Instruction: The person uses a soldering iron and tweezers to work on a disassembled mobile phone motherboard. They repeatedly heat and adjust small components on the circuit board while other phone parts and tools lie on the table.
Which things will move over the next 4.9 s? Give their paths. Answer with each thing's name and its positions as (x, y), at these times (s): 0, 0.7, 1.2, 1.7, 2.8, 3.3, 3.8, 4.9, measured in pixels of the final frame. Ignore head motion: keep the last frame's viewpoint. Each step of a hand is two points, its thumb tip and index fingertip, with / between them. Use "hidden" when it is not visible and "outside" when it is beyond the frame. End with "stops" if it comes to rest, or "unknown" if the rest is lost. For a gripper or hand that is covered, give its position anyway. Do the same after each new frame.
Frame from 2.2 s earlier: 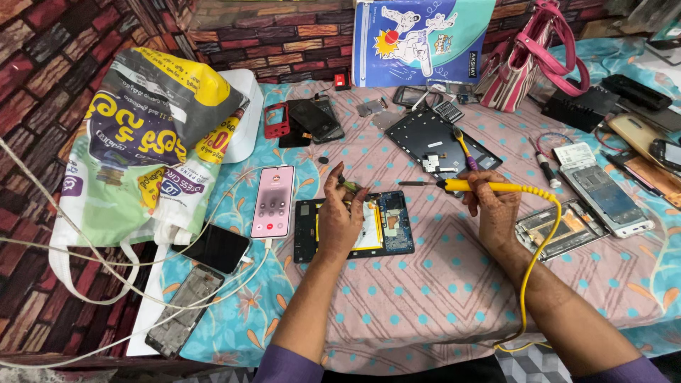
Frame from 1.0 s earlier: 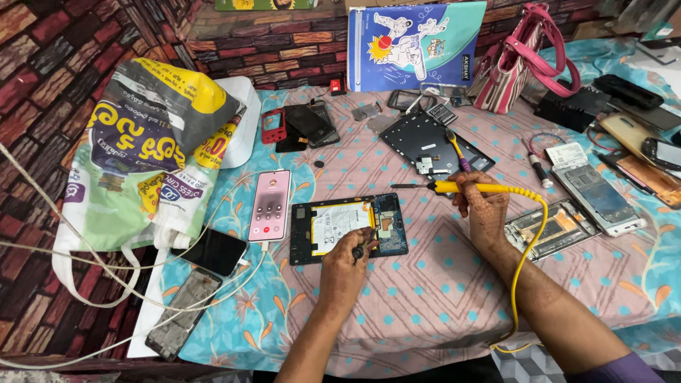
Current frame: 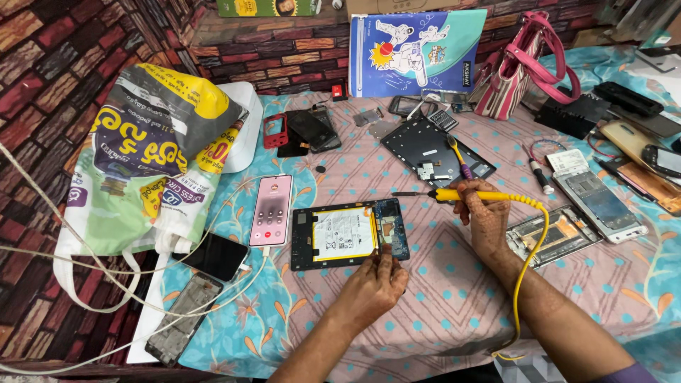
green and black precision tool: hidden (395, 268) (386, 279) (391, 279) (387, 278) (384, 252) (374, 252) (331, 228)
left hand: (391, 273)/(393, 268) (396, 276)/(394, 270) (381, 264)/(384, 255) (382, 263)/(385, 251) (377, 261)/(384, 249) (383, 260)/(386, 253) (370, 249)/(372, 241) (320, 220)/(313, 223)

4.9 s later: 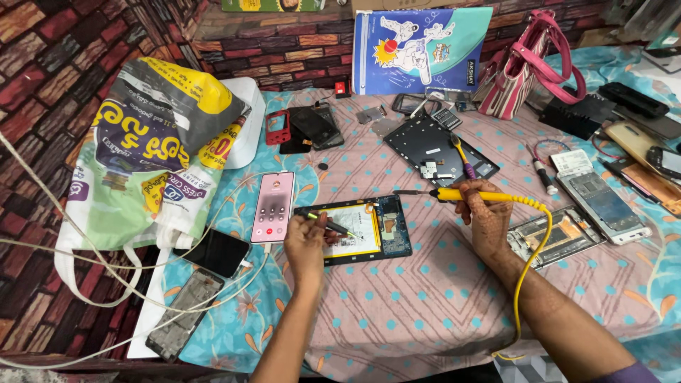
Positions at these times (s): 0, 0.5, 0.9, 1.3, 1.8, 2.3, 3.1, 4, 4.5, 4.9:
green and black precision tool: (333, 226) (343, 236) stops
blue motherboard: (390, 226) (390, 226) (392, 229) (392, 229) (393, 232) (380, 229) (372, 233) (377, 225) (348, 199) (356, 203)
left hand: (322, 218)/(315, 220) (324, 225)/(307, 208) (394, 257)/(386, 218) (403, 262)/(393, 216) (408, 264)/(395, 214) (393, 262)/(390, 220) (377, 263)/(369, 219) (388, 253)/(371, 205) (315, 202)/(338, 187) (322, 209)/(334, 201)

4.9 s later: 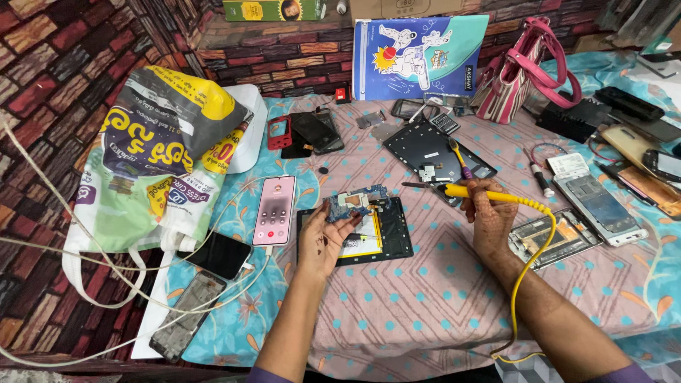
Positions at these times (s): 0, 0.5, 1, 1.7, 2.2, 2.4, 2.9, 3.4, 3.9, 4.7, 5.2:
green and black precision tool: hidden hidden (347, 239) (347, 240) (306, 217) (308, 226) (329, 232) (354, 248) (364, 231) (365, 222) (358, 218)
blue motherboard: (355, 202) (374, 211) (399, 235) (398, 234) (398, 234) (398, 234) (398, 234) (398, 234) (398, 234) (399, 217) (400, 222)
opened black tablet with battery: (355, 234) (355, 234) (355, 234) (355, 234) (355, 234) (355, 234) (355, 234) (356, 230) (357, 212) stops
left hand: (323, 209)/(334, 202) (345, 218)/(344, 199) (379, 241)/(378, 229) (330, 246)/(340, 231) (303, 223)/(299, 216) (293, 226)/(291, 223) (340, 234)/(338, 232) (365, 260)/(361, 227) (367, 245)/(372, 211) (377, 235)/(369, 204) (378, 232)/(364, 208)

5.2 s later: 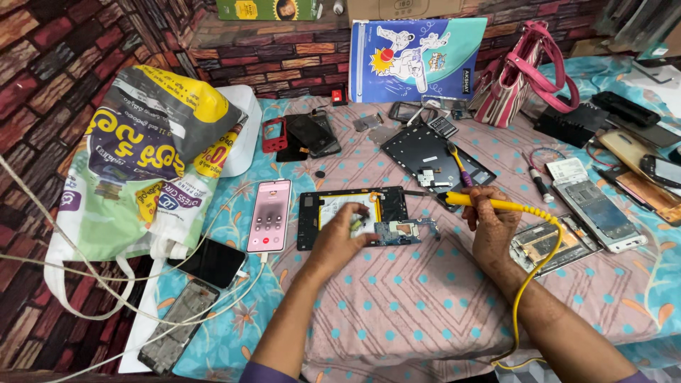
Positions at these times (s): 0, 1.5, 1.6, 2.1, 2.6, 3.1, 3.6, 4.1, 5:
yellow soldering iron: (458, 199) (441, 213) stops
green and black precision tool: (356, 223) (350, 215) (349, 215) (348, 214) (338, 212) (346, 214) (353, 217) stops
left hand: (378, 239)/(363, 213) (352, 213)/(349, 205) (352, 213)/(349, 204) (347, 210)/(344, 202) (330, 205)/(331, 200) (340, 206)/(341, 201) (353, 211)/(352, 210) (360, 214)/(358, 211) (360, 213)/(360, 212)
right hand: (478, 191)/(468, 195) (463, 204)/(454, 207) (459, 204)/(452, 206) (462, 202)/(452, 205) (460, 203)/(452, 206) (458, 205)/(448, 205) stops

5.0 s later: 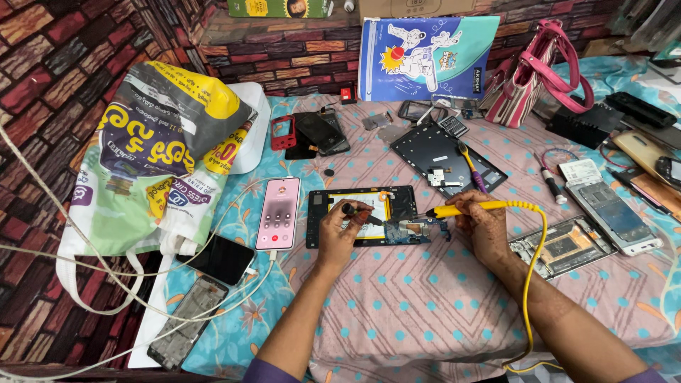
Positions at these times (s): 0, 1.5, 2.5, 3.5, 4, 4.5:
green and black precision tool: (365, 216) (286, 236) (263, 233) (258, 233) (244, 235) (324, 209)
left hand: (368, 212)/(367, 211) (321, 218)/(319, 209) (267, 241)/(260, 228) (258, 244)/(252, 223) (250, 225)/(239, 220) (322, 221)/(320, 205)

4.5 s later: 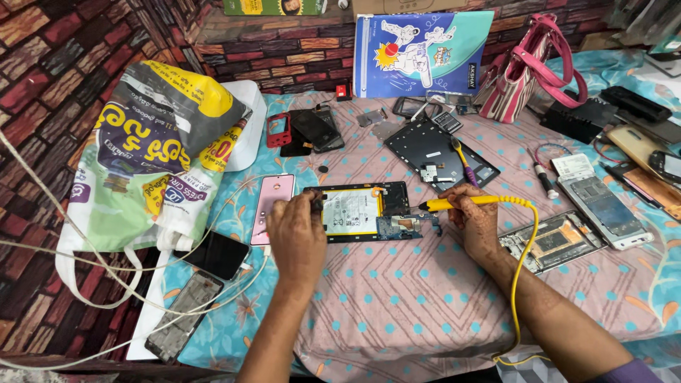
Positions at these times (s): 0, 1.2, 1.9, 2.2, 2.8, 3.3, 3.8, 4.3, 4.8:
green and black precision tool: (317, 202) (350, 206) stops
left hand: (315, 214)/(312, 198) (337, 190)/(353, 197) (350, 197)/(356, 204) (351, 196)/(357, 205) (353, 198)/(359, 206) stops

